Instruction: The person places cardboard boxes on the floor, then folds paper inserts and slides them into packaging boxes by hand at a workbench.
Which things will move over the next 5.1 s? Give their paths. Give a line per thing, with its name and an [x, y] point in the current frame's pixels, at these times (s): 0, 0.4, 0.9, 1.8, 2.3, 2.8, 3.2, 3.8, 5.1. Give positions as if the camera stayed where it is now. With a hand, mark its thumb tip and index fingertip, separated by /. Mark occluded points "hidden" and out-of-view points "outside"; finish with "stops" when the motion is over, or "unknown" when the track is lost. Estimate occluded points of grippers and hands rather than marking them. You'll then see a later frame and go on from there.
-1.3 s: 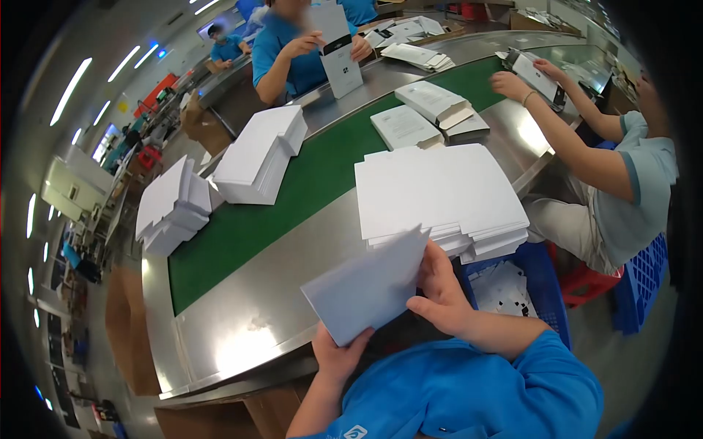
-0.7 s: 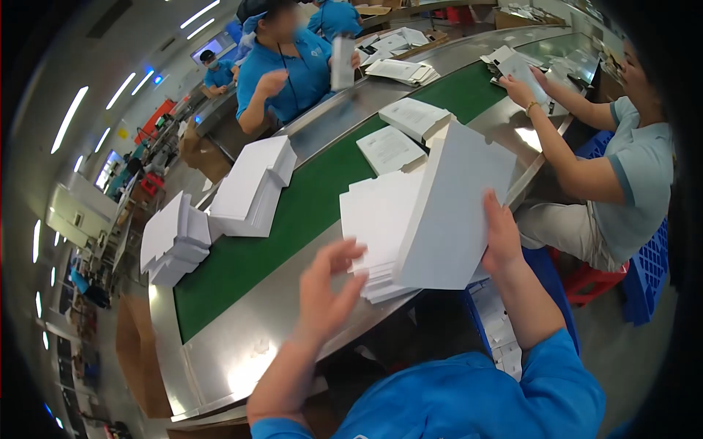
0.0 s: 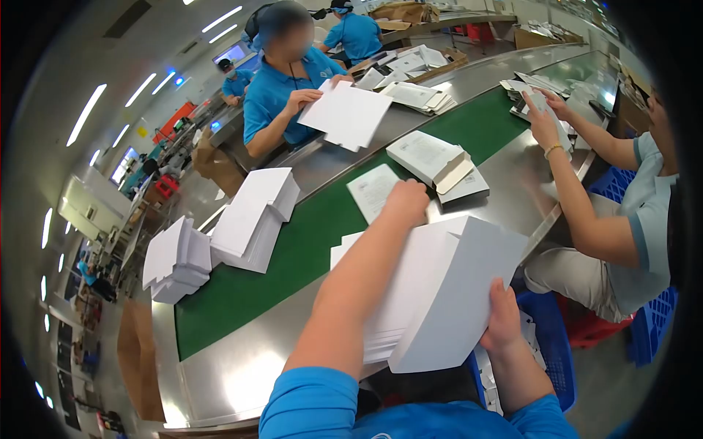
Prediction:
white folded paper insert: [459, 294] [455, 293] [443, 293] [210, 345] [210, 338] [173, 401] [240, 390] hidden hidden
white printed packaging box: [379, 192] [320, 191] [256, 355] [295, 373] [295, 375] [294, 374] [275, 381] outside hidden
white folded paper insert: [404, 274] [404, 274] [404, 274] [404, 274] [404, 274] [404, 274] [404, 274] [404, 274] [271, 366]
left hand: [419, 213]/[417, 209] [286, 174]/[289, 168] [205, 358]/[215, 346] [271, 394]/[261, 379] [270, 394]/[262, 379] [271, 394]/[262, 382] [271, 394]/[262, 381] outside/[183, 437] [277, 412]/[262, 389]
right hand: [499, 277]/[474, 265] [493, 275]/[470, 263] [484, 279]/[460, 263] [222, 349]/[219, 333] [218, 340]/[217, 328] [165, 383]/[123, 360] [262, 383]/[254, 383] [460, 345]/[445, 311] [343, 400]/[346, 398]

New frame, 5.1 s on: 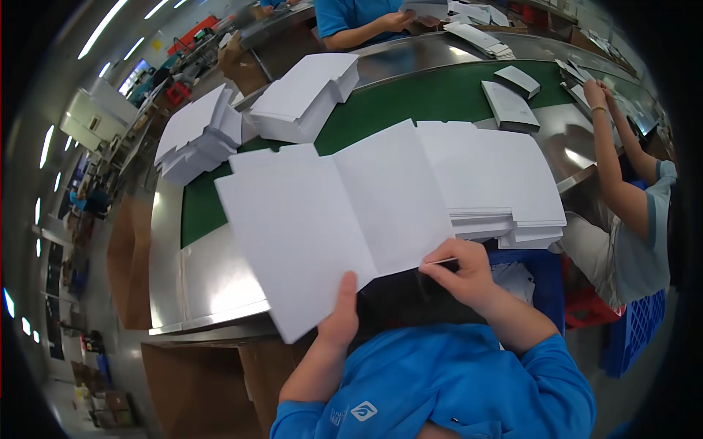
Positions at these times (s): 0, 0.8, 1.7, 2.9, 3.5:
white folded paper insert: [335, 225] [365, 217] [500, 237] [578, 148] [539, 172]
white printed packaging box: [510, 105] [510, 105] [510, 105] [499, 91] [314, 168]
left hand: [340, 283]/[322, 252] [375, 289]/[371, 262] [409, 314]/[405, 273] [486, 83]/[480, 94] [315, 223]/[305, 200]
right hand: [428, 267]/[432, 265] [410, 296]/[395, 277] [497, 238]/[481, 220] [559, 179]/[542, 172] [561, 168]/[540, 157]

